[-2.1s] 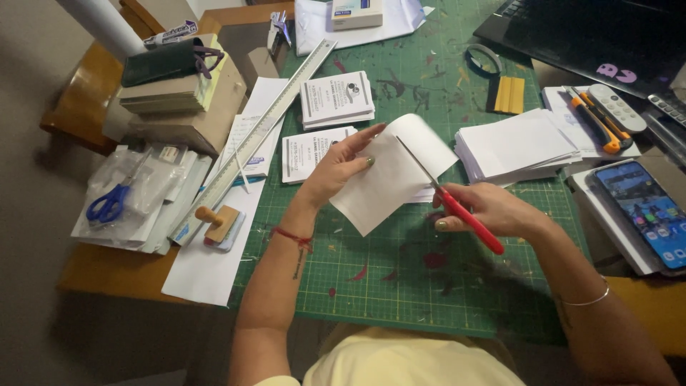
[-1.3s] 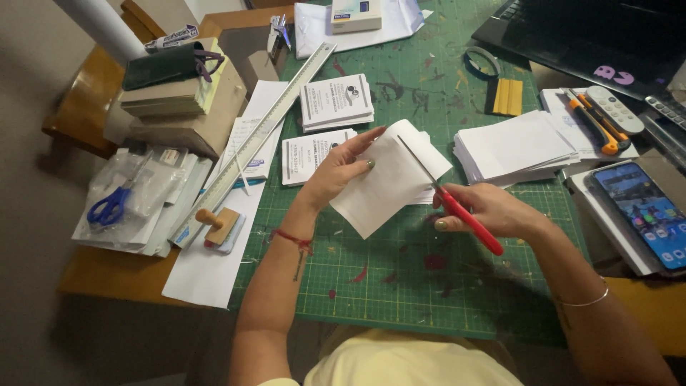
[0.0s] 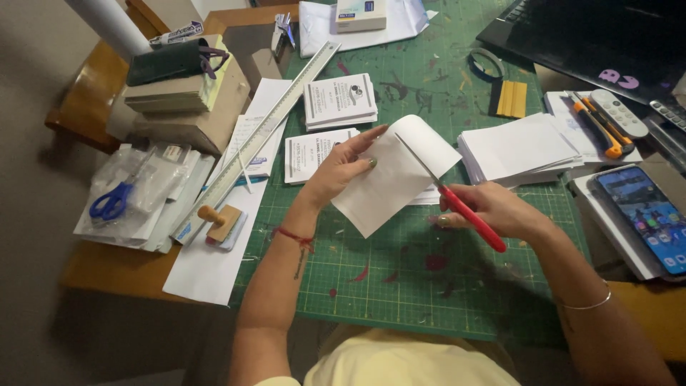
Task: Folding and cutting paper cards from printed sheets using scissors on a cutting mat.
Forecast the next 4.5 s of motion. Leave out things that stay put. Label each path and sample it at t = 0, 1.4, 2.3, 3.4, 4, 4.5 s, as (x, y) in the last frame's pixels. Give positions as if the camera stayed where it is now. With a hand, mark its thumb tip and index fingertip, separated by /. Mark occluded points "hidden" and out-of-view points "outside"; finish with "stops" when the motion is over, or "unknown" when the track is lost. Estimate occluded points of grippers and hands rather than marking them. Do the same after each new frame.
red-handled scissors: (446, 192) (447, 189) (443, 193) (459, 188) (474, 201) (473, 202)
creased white printed sheet: (397, 174) (387, 180) (393, 185) (363, 200) (429, 181) (426, 182)
left hand: (372, 163)/(383, 126) (374, 166)/(385, 126) (376, 156)/(388, 162) (362, 162)/(373, 171) (421, 144)/(410, 155) (415, 151)/(404, 164)
right hand: (440, 217)/(442, 211) (444, 213)/(448, 214) (441, 215)/(448, 217) (454, 207)/(459, 212) (473, 219)/(484, 229) (472, 219)/(483, 230)

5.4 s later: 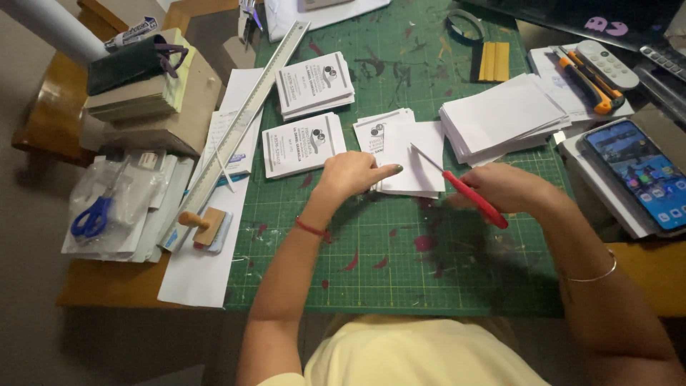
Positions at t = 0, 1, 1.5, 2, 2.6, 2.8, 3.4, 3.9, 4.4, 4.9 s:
red-handled scissors: (453, 179) (643, 65) (587, 68) (572, 74) (546, 86) (528, 90) (503, 101) (486, 123) (451, 149) (472, 140)
creased white printed sheet: (409, 158) (483, 93) (508, 110) (509, 120) stops
creased white printed sheet: (385, 145) (385, 145) (385, 145) (385, 145) (385, 145) (388, 150) (388, 141) (425, 128) (434, 166) (409, 157)
left hand: (396, 169)/(371, 183) (436, 83)/(461, 55) (470, 100)/(497, 74) (498, 311)/(563, 266) (435, 178)/(435, 128) (413, 173)/(402, 127) (403, 143)/(401, 124) (392, 110)/(397, 104) (405, 128)/(417, 103) (390, 138)/(411, 117)
right hand: (451, 197)/(465, 208) (578, 78)/(584, 72) (540, 91)/(542, 89) (527, 95)/(533, 88) (510, 105)/(514, 99) (493, 113)/(501, 102) (473, 128)/(480, 118) (459, 136)/(479, 108) (444, 170)/(441, 139) (462, 158)/(464, 127)

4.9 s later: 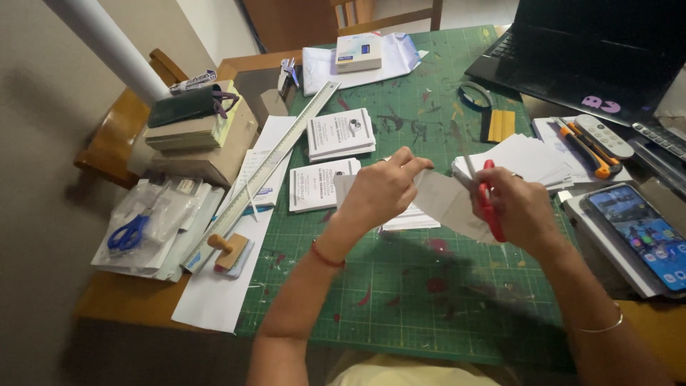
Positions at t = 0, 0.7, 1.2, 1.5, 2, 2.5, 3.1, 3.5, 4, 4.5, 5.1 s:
red-handled scissors: (482, 190) (530, 164) (466, 213) (450, 214) (449, 215) (449, 214) (449, 212) stops
creased white printed sheet: (427, 197) (408, 187) (409, 153) (423, 163) (426, 167) (426, 167) (425, 168) (424, 167) (423, 165) (413, 171) (424, 180)
left hand: (409, 182)/(428, 165) (384, 168)/(412, 159) (367, 154)/(383, 124) (381, 167)/(399, 133) (388, 165)/(404, 136) (388, 167)/(404, 136) (388, 168)/(406, 136) (387, 168)/(405, 136) (386, 168)/(404, 133) (384, 164)/(400, 125) (403, 164)/(410, 176)
right hand: (473, 206)/(475, 178) (509, 171)/(528, 150) (455, 242)/(453, 228) (440, 244)/(444, 231) (438, 241)/(439, 229) (438, 241)/(437, 230) (438, 240)/(439, 229) (440, 237)/(445, 233) (442, 237)/(444, 235) (446, 233)/(448, 234) (440, 231)/(443, 233)

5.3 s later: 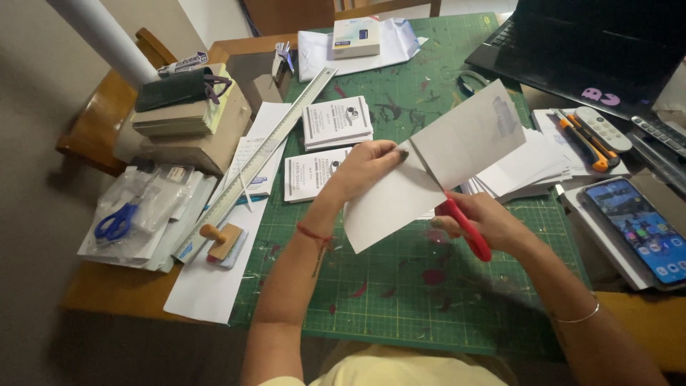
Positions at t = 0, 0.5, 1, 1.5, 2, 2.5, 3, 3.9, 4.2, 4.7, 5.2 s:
red-handled scissors: (450, 202) (448, 197) (436, 198) (433, 206) (449, 210) (586, 150) (633, 130) (579, 132) (563, 139) (528, 149) (486, 173)
creased white printed sheet: (429, 169) (423, 173) (417, 176) (380, 198) (411, 185) (444, 131) (527, 159) stops
creased white printed sheet: hidden hidden hidden hidden hidden (417, 183) (417, 183) (417, 183) (417, 183) (411, 181) (439, 165)
left hand: (403, 159)/(408, 169) (407, 157)/(405, 170) (397, 163)/(397, 175) (387, 176)/(389, 182) (420, 156)/(422, 159) (438, 80)/(439, 86) (544, 121)/(527, 121) (520, 376)/(585, 360) (440, 218)/(441, 170) (417, 199)/(416, 169) (403, 157)/(404, 146)
right hand: (435, 222)/(439, 224) (438, 221)/(441, 225) (428, 218)/(434, 227) (430, 225)/(442, 238) (441, 222)/(450, 235) (565, 173)/(561, 173) (591, 143)/(590, 147) (539, 143)/(543, 143) (527, 153)/(531, 152) (498, 165)/(501, 168) (461, 189)/(482, 162)

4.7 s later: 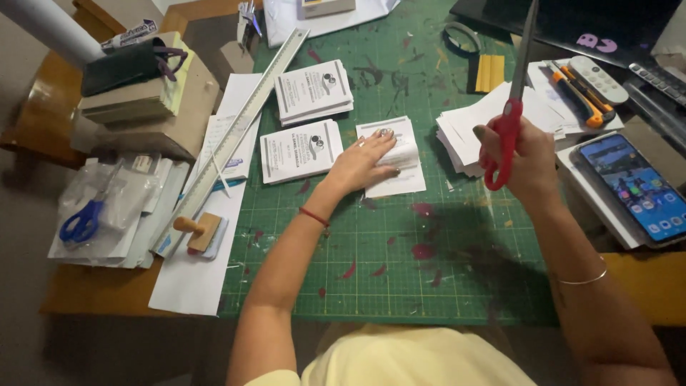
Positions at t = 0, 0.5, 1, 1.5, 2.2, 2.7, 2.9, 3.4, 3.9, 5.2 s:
red-handled scissors: (512, 110) (468, 140) (459, 152) (435, 177) outside (672, 153) (663, 151) (669, 147) (657, 149) (435, 198)
creased white printed sheet: (391, 152) (415, 136) (417, 147) (382, 174) (390, 160) (396, 164) (396, 163) (396, 163) (395, 165) (372, 161)
left hand: (399, 170)/(397, 137) (379, 127)/(380, 115) (346, 138)/(347, 102) (380, 156)/(387, 145) (377, 149)/(381, 142) (375, 151)/(378, 143) (373, 149)/(377, 143) (373, 150)/(376, 143) (374, 151)/(377, 143) (352, 153)/(365, 115)
right hand: (480, 130)/(484, 132) (443, 159)/(464, 127) (447, 171)/(451, 139) (437, 187)/(427, 166) (633, 130)/(655, 84) (630, 171)/(633, 146) (629, 168)/(625, 139) (625, 157)/(629, 134) (619, 160)/(620, 141) (430, 227)/(435, 216)

